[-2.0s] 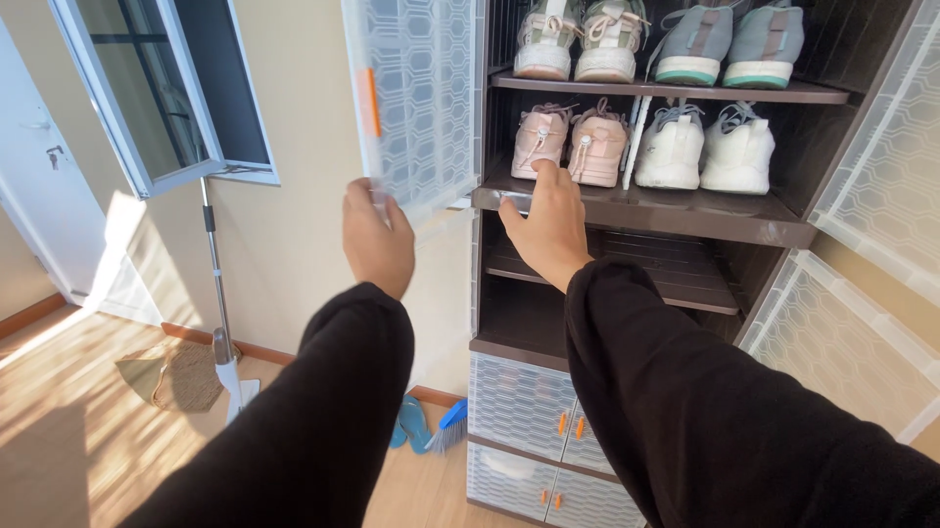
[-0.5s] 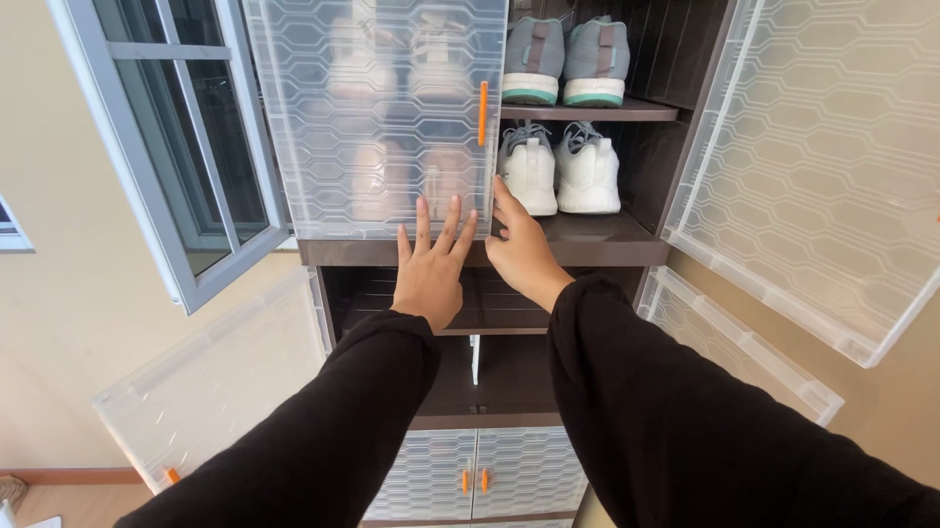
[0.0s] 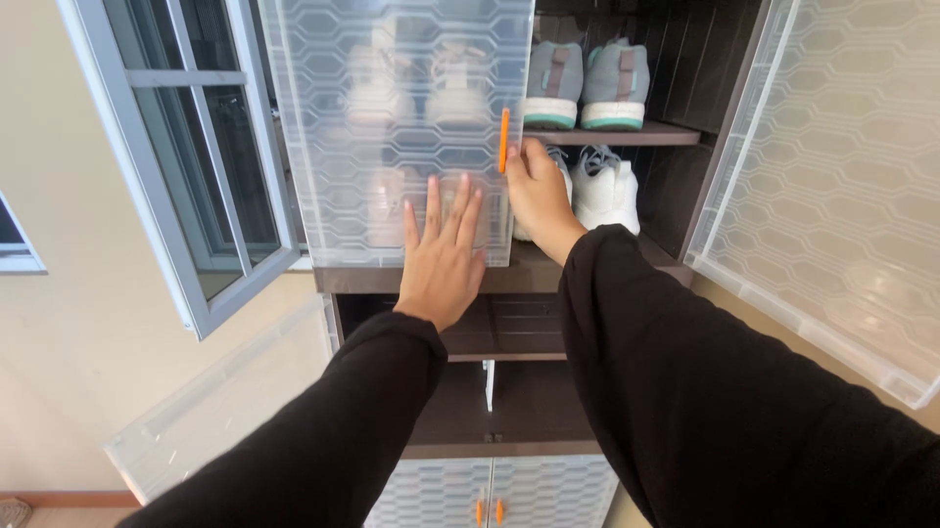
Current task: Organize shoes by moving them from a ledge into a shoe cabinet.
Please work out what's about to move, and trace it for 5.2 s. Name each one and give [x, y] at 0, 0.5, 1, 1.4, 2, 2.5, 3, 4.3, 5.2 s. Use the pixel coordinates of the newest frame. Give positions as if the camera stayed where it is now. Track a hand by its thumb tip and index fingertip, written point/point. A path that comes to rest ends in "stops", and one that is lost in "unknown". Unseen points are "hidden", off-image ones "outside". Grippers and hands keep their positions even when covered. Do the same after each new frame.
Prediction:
translucent cabinet door with orange handle: [399, 117] [385, 152] [371, 170] [376, 171] [368, 170] [363, 170] [370, 157] [384, 149] [384, 149]
translucent cabinet door with orange handle: [837, 176] [837, 176] [837, 176] [837, 176] [837, 176] [837, 176] [837, 176] [745, 124] [684, 128]
left hand: [483, 258]/[479, 192] [498, 219]/[471, 143] [498, 200]/[479, 113] [501, 200]/[481, 113] [494, 202]/[476, 112] [494, 201]/[473, 114] [487, 274]/[459, 202] [681, 334]/[670, 267] [527, 317]/[508, 253]
right hand: [510, 147]/[505, 154] [497, 124]/[491, 91] [501, 38]/[481, 47] [505, 41]/[485, 42] [498, 34]/[482, 46] [490, 42]/[479, 58] [527, 200]/[539, 190] [805, 326]/[866, 260] [637, 350]/[664, 277]

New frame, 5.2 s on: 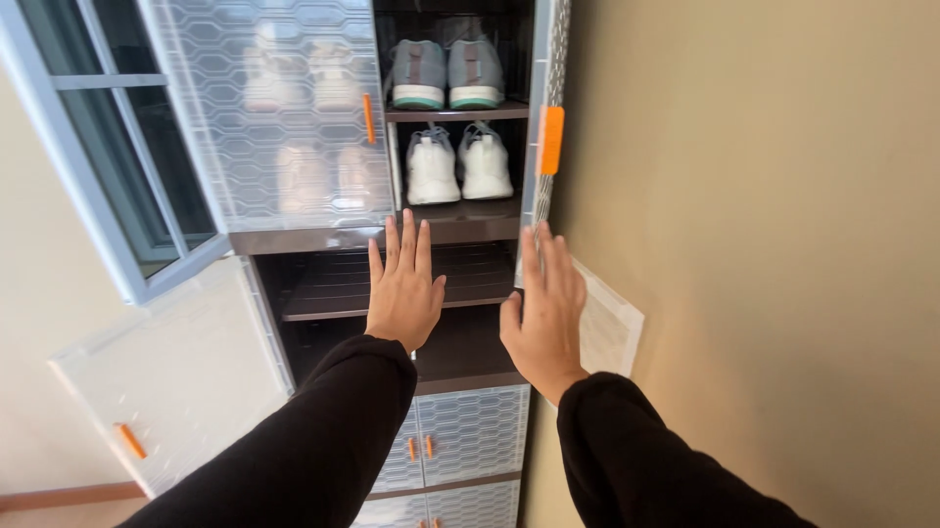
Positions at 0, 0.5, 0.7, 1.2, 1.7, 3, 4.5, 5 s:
translucent cabinet door with orange handle: [548, 110] [503, 137] [504, 150] [500, 136] [474, 141] [466, 152] [466, 216] hidden
left hand: [442, 279]/[421, 222] [404, 252]/[378, 189] [407, 249]/[384, 153] [411, 233]/[404, 129] [414, 189]/[395, 128] [399, 200]/[380, 120] [309, 526]/[264, 466] outside
right hand: [518, 295]/[528, 230] [448, 248]/[441, 190] [423, 243]/[434, 163] [414, 232]/[427, 136] [402, 149]/[411, 113] [403, 97]/[386, 65] [323, 497]/[313, 440] outside

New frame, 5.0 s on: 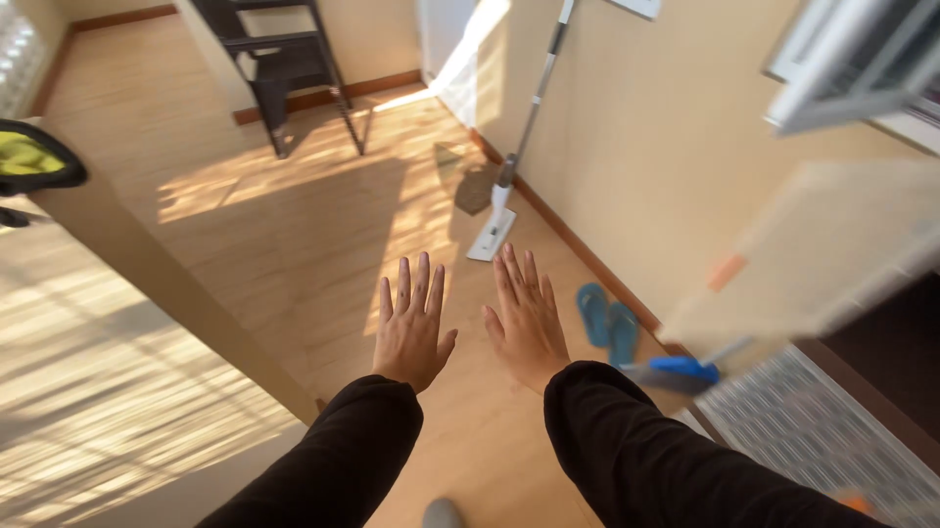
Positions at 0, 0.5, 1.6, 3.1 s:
left hand: [456, 334]/[437, 266] [347, 254]/[310, 204] [228, 153]/[166, 132] outside
right hand: [486, 309]/[499, 255] [365, 214]/[371, 172] [215, 107]/[199, 78] outside

